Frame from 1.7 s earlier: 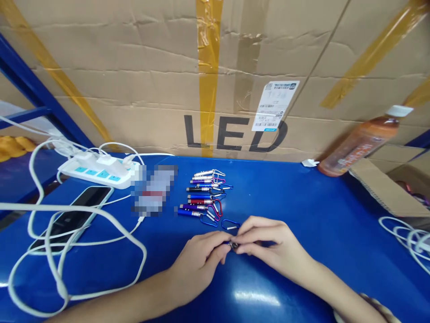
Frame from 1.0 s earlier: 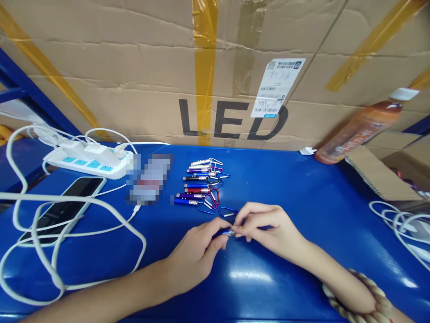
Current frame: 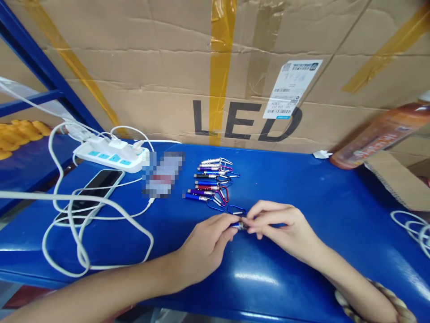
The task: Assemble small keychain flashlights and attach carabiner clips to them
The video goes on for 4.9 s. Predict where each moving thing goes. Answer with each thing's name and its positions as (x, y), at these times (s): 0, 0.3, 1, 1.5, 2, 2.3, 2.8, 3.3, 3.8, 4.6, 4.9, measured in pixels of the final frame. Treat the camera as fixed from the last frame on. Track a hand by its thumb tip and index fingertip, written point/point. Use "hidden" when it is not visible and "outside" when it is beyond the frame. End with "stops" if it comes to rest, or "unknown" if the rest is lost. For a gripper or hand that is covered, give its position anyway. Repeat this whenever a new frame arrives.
blue keychain flashlight body: (234, 226) (233, 230) (234, 230) (231, 227) (231, 224) (232, 226) (227, 218) (223, 212) (225, 215) stops
silver button battery: hidden hidden hidden hidden hidden hidden (250, 210) (252, 236) (245, 233) (249, 204) (247, 207)
left hand: (233, 227)/(240, 237) (234, 230)/(244, 236) (232, 227)/(240, 233) (229, 227)/(238, 228) (230, 224)/(235, 227) (232, 227)/(238, 226) (230, 217)/(238, 208) (228, 211)/(233, 213) (231, 216)/(235, 214) (227, 219)/(236, 221) (220, 214)/(233, 219)
right hand: (248, 227)/(243, 234) (247, 229)/(246, 243) (241, 226)/(245, 238) (237, 226)/(250, 236) (237, 225)/(248, 233) (238, 228)/(245, 230) (245, 218)/(245, 211) (247, 234)/(243, 213) (245, 238)/(244, 234) (252, 208)/(246, 206) (251, 210)/(244, 208)

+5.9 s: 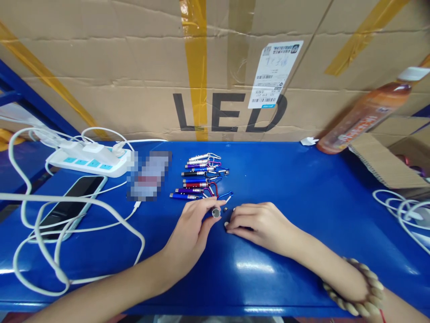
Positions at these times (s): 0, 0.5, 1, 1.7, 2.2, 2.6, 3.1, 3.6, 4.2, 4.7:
blue keychain flashlight body: (214, 214) (216, 212) (218, 215) (219, 217) (219, 219) (214, 215) (218, 215) (218, 221) (220, 217) (222, 219)
silver button battery: (226, 224) (227, 223) (227, 223) (227, 223) (227, 223) (227, 223) (228, 212) (227, 214) (240, 206) (233, 209)
silver button battery: (225, 210) (226, 209) (232, 205) (233, 200) (229, 217) hidden hidden hidden hidden hidden
left hand: (213, 214)/(224, 205) (217, 214)/(222, 210) (220, 219)/(224, 217) (222, 217)/(227, 213) (222, 220)/(229, 217) (215, 216)/(223, 216) (220, 218)/(223, 214) (224, 223)/(228, 224) (222, 220)/(225, 219) (226, 223)/(228, 224)
right hand: (230, 230)/(229, 233) (232, 212)/(226, 210) (232, 208)/(231, 204) (235, 201)/(231, 201) (233, 222)/(229, 219) (228, 225)/(224, 211) (231, 212)/(229, 212) (230, 216)/(226, 216) (238, 211)/(233, 204) (235, 209)/(227, 204)

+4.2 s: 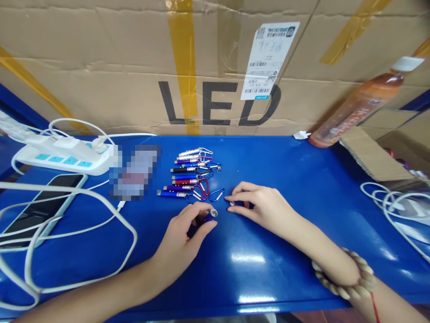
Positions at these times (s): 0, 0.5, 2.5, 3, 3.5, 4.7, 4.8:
blue keychain flashlight body: (210, 215) (211, 218) hidden (214, 213) (239, 224) (233, 220) (231, 218)
silver button battery: (232, 203) (224, 206) hidden hidden hidden hidden hidden

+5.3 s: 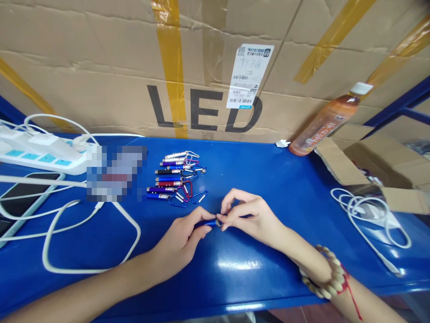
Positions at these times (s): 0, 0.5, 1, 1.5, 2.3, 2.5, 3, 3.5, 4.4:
blue keychain flashlight body: (209, 223) (211, 222) (209, 219) (209, 219) (205, 222) (208, 216) (207, 223) (202, 220) (203, 215)
left hand: (208, 223)/(215, 227) (205, 221)/(215, 227) (207, 219)/(222, 212) (206, 220)/(219, 219) (203, 219)/(221, 217) (204, 217)/(218, 214) (203, 222)/(216, 226) (196, 217)/(209, 224) (203, 214)/(210, 212)
right hand: (220, 220)/(220, 230) (214, 236)/(228, 231) (216, 226)/(228, 226) (222, 218)/(220, 227) (211, 230)/(226, 231) (212, 222)/(219, 215) (209, 225)/(215, 223) (201, 228)/(221, 227) (209, 185)/(208, 178)

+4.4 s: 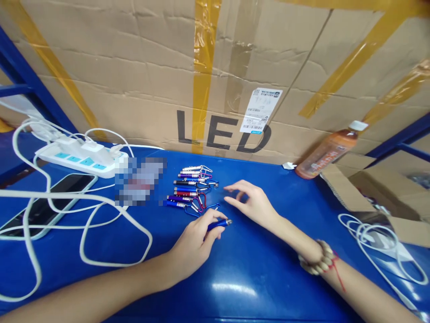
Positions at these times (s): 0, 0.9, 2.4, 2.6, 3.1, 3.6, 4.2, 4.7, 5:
blue keychain flashlight body: (220, 224) (219, 222) (203, 216) (205, 219) (212, 219) (217, 221) (204, 219) (198, 207) (200, 208)
blue carabiner clip with end cap: (213, 207) (213, 207) (220, 220) (219, 223) (224, 213) (223, 215) (218, 221) (219, 216) (221, 213)
left hand: (220, 223)/(226, 222) (223, 222)/(224, 224) (215, 214)/(208, 221) (216, 215)/(210, 225) (219, 220)/(216, 221) (223, 222)/(225, 226) (204, 217)/(207, 220) (201, 210)/(204, 212) (219, 209)/(215, 213)
right hand: (224, 197)/(223, 191) (386, 162)/(382, 163) (226, 227)/(217, 213) (222, 229)/(215, 214) (231, 217)/(224, 211) (232, 221)/(220, 208) (224, 225)/(214, 213) (227, 214)/(216, 209) (229, 212)/(217, 202)

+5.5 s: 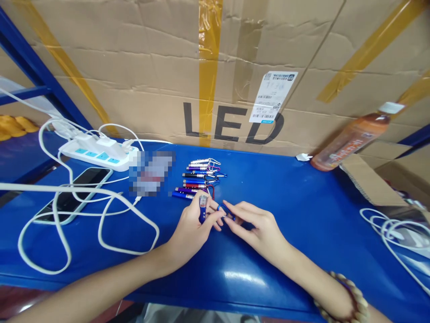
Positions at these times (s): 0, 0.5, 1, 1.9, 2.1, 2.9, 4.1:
blue keychain flashlight body: (203, 209) (201, 219) (198, 214) (200, 213) (203, 214) (206, 210) (210, 207)
blue carabiner clip with end cap: (225, 213) (222, 219) (224, 216) (226, 214) (226, 217) (226, 209) (235, 195)
left hand: (221, 208)/(215, 208) (223, 221)/(210, 220) (217, 214)/(208, 214) (228, 221)/(209, 216) (231, 225)/(210, 217) (229, 217)/(213, 213) (219, 208)/(222, 210)
right hand: (227, 222)/(218, 204) (225, 231)/(217, 217) (229, 224)/(219, 203) (232, 223)/(222, 214) (232, 224)/(222, 220) (233, 212)/(222, 206) (237, 207)/(233, 204)

